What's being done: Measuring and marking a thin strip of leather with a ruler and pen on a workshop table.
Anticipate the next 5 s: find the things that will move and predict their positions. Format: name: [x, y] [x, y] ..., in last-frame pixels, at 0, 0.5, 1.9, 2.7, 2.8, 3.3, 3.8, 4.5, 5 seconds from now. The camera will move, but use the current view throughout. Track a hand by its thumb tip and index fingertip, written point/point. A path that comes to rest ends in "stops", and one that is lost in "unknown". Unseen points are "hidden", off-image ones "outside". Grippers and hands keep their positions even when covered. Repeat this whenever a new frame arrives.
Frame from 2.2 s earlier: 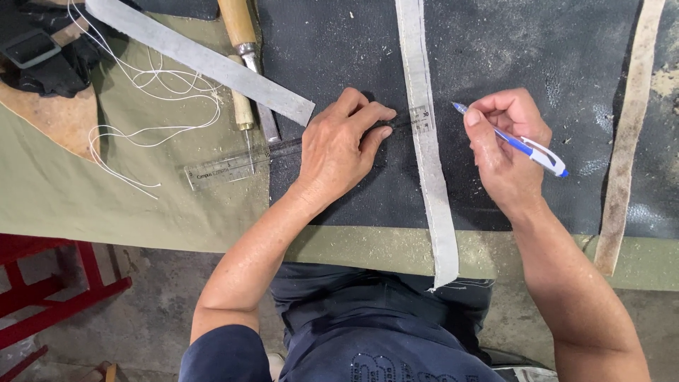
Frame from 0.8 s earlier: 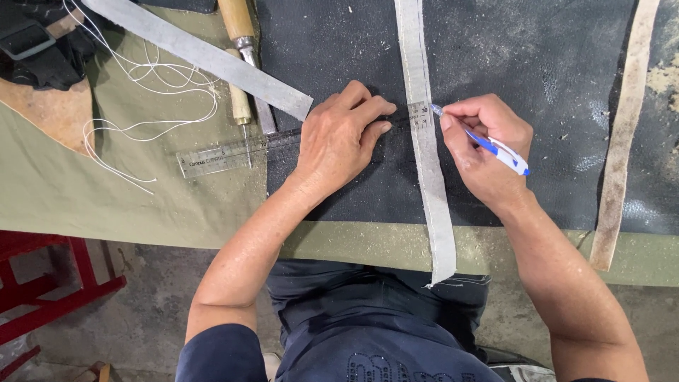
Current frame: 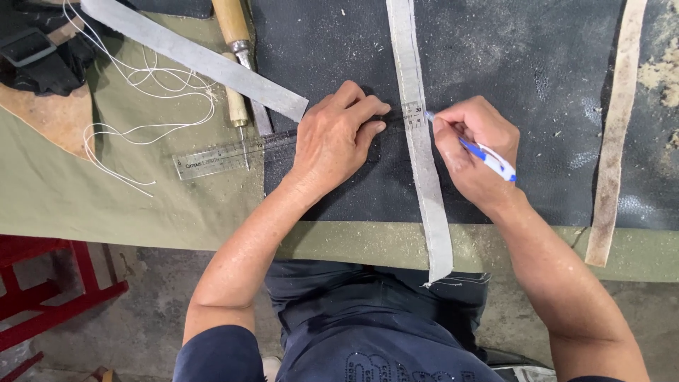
clear plastic ruler: [300, 141] [297, 141] [311, 168] [308, 164] stops
blue and white pen: [473, 149] [497, 152] [490, 151] [492, 150] [493, 149] [494, 150] [497, 149] [489, 152] [477, 164]
left hand: [378, 120]/[384, 112] [366, 125]/[371, 112] [384, 151]/[389, 139] [381, 146]/[387, 136] stops
right hand: [442, 118]/[438, 126] [463, 119]/[459, 129] [457, 121]/[454, 126] [455, 121]/[451, 127] [455, 122]/[451, 127] [455, 123]/[452, 128] [456, 124]/[454, 127] [450, 127]/[448, 131] [446, 134]/[443, 144]

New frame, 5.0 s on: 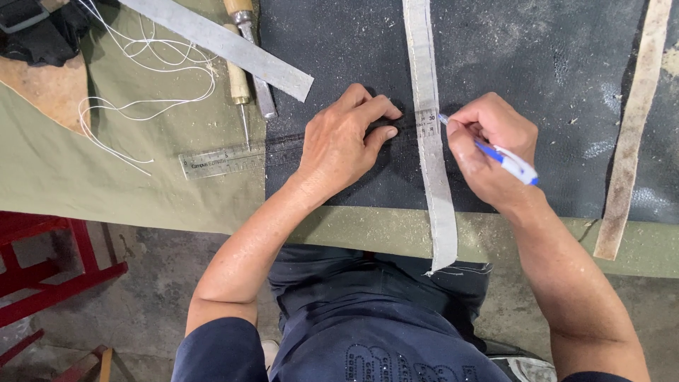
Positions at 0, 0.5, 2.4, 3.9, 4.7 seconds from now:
clear plastic ruler: [309, 144] [309, 145] [323, 51] [311, 104] [310, 103]
blue and white pen: [488, 150] [495, 148] [537, 130] [515, 119] [504, 112]
stitched grey leather strip: [426, 115] [426, 115] [434, 99] stops
left hand: [388, 128]/[395, 116] [389, 129]/[395, 117] outside [401, 85]/[396, 75] [402, 85]/[396, 74]
right hand: [457, 118]/[454, 128] [460, 118]/[458, 131] [502, 100]/[502, 104] [477, 93]/[480, 98] [463, 86]/[472, 87]

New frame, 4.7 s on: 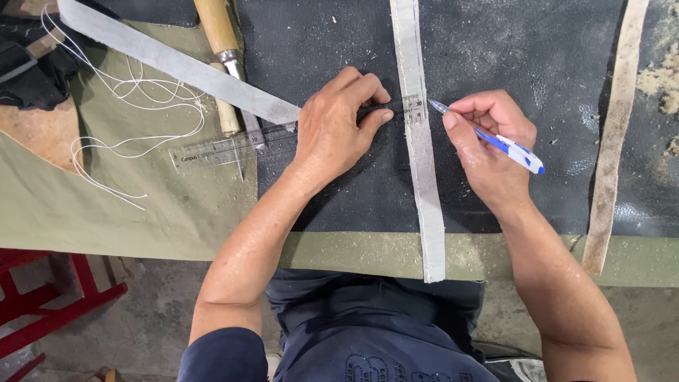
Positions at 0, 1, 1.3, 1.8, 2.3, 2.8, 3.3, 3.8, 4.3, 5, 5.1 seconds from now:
clear plastic ruler: [298, 134] [295, 132] [293, 133] [294, 133] [295, 135] [305, 172] [305, 164] [303, 163] [302, 162] [298, 158] [298, 157]
blue and white pen: [487, 137] [463, 144] [468, 154] [465, 147] [484, 154] [493, 154] [491, 154] [490, 157] [487, 159] [479, 160] [472, 161]
left hand: [388, 113]/[380, 103] [387, 114]/[380, 102] [387, 113]/[380, 101] [387, 113]/[380, 101] [387, 115]/[380, 103] [388, 153]/[388, 140] [390, 140]/[390, 132] [390, 139]/[391, 130] stops
right hand: [446, 113]/[455, 113] [438, 120]/[435, 114] [445, 127]/[437, 128] [442, 122]/[437, 122] [456, 127]/[451, 131] [467, 124]/[460, 123] [465, 125]/[458, 124] [462, 129]/[456, 130] [458, 134]/[452, 134] [449, 138]/[448, 142] [449, 137]/[443, 143]

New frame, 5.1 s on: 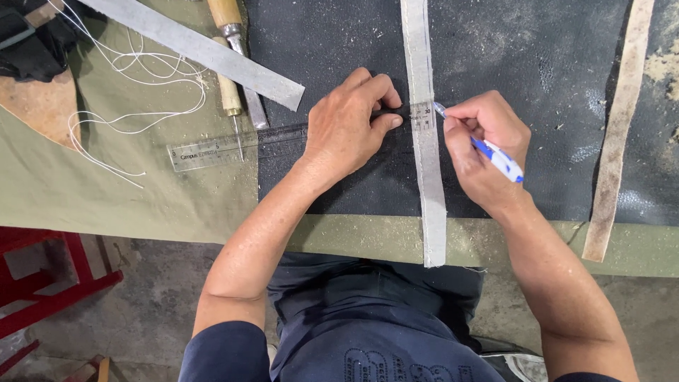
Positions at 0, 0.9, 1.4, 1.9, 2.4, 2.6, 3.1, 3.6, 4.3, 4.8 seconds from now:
clear plastic ruler: [301, 137] [301, 138] [314, 96] [339, 47] [354, 33] [347, 11] [325, 126] [311, 118] [305, 113] [305, 112]
blue and white pen: [478, 143] [475, 153] [512, 146] [509, 145] [502, 143] [500, 144] [506, 140] [503, 139] [496, 129] [492, 128]
stitched grey leather strip: [421, 111] [421, 111] [421, 111] [421, 111] [423, 102] [421, 81] [425, 92] stops
left hand: [396, 119]/[391, 109] [395, 119]/[391, 110] [427, 61]/[385, 43] [461, 4]/outside outside outside [404, 94]/[421, 69] [399, 87]/[399, 84] stops
right hand: [455, 119]/[450, 124] [459, 128]/[449, 137] [489, 119]/[480, 124] [489, 122]/[480, 125] [483, 120]/[475, 126] [481, 120]/[472, 126] [488, 115]/[478, 119] [482, 114]/[474, 118] [467, 104]/[466, 104] [464, 102]/[464, 102]

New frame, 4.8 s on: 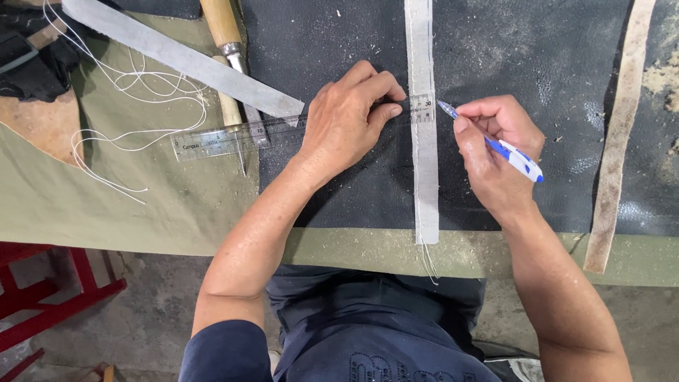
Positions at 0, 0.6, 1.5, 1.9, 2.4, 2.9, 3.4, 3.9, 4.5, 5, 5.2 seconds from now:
clear plastic ruler: [303, 127] [302, 128] [296, 125] [296, 126] [297, 126] [304, 163] [305, 156] [304, 148] stops
blue and white pen: [490, 142] [490, 141] [487, 142] [487, 141] [493, 144] [526, 140] [519, 142] [510, 144] [507, 148] [499, 149] [491, 153]
left hand: [396, 106]/[395, 100] [394, 109]/[396, 100] [393, 108]/[393, 101] [393, 108]/[394, 102] [394, 108]/[395, 102] [392, 145]/[393, 138] [393, 131]/[395, 128] stops
right hand: [462, 117]/[461, 117] [461, 117]/[460, 117] [456, 117]/[452, 122] [457, 118]/[453, 122] [459, 122]/[457, 127] [498, 116]/[491, 119] [485, 118]/[484, 118] [475, 122]/[473, 122] [469, 129]/[468, 131] [464, 130]/[462, 131] [458, 130]/[458, 135]

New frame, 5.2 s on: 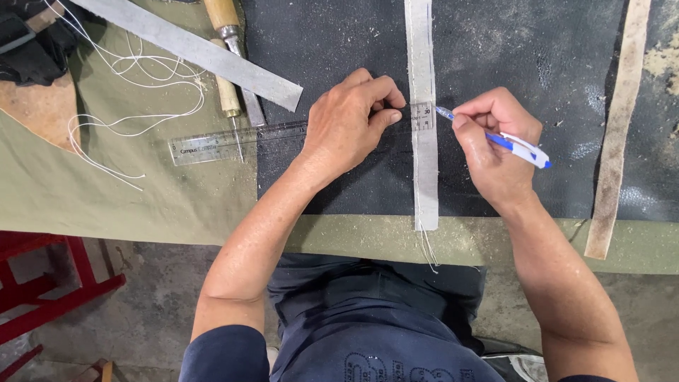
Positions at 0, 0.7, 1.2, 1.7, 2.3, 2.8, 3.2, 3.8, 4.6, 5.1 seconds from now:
clear plastic ruler: [301, 134] [301, 132] [301, 131] [347, 34] [326, 78] [307, 117] [303, 112] [298, 103] stops
blue and white pen: [492, 137] [476, 157] [484, 159] [509, 148] [496, 148] [501, 144] [499, 143] [491, 137] [483, 133] [472, 133]
stitched grey leather strip: [422, 99] [422, 99] [422, 99] [422, 99] [422, 86] [423, 73] stops
left hand: [395, 114]/[397, 108] [395, 113]/[396, 108] [395, 113]/[397, 107] [458, 26]/outside unknown
right hand: [459, 114]/[459, 119] [455, 131]/[449, 140] [461, 130]/[454, 140] [491, 123]/[484, 128] [472, 121]/[469, 126] [472, 118]/[470, 120] [470, 116]/[468, 121] [464, 112]/[462, 114] [457, 107]/[457, 108] [451, 106]/[448, 113]

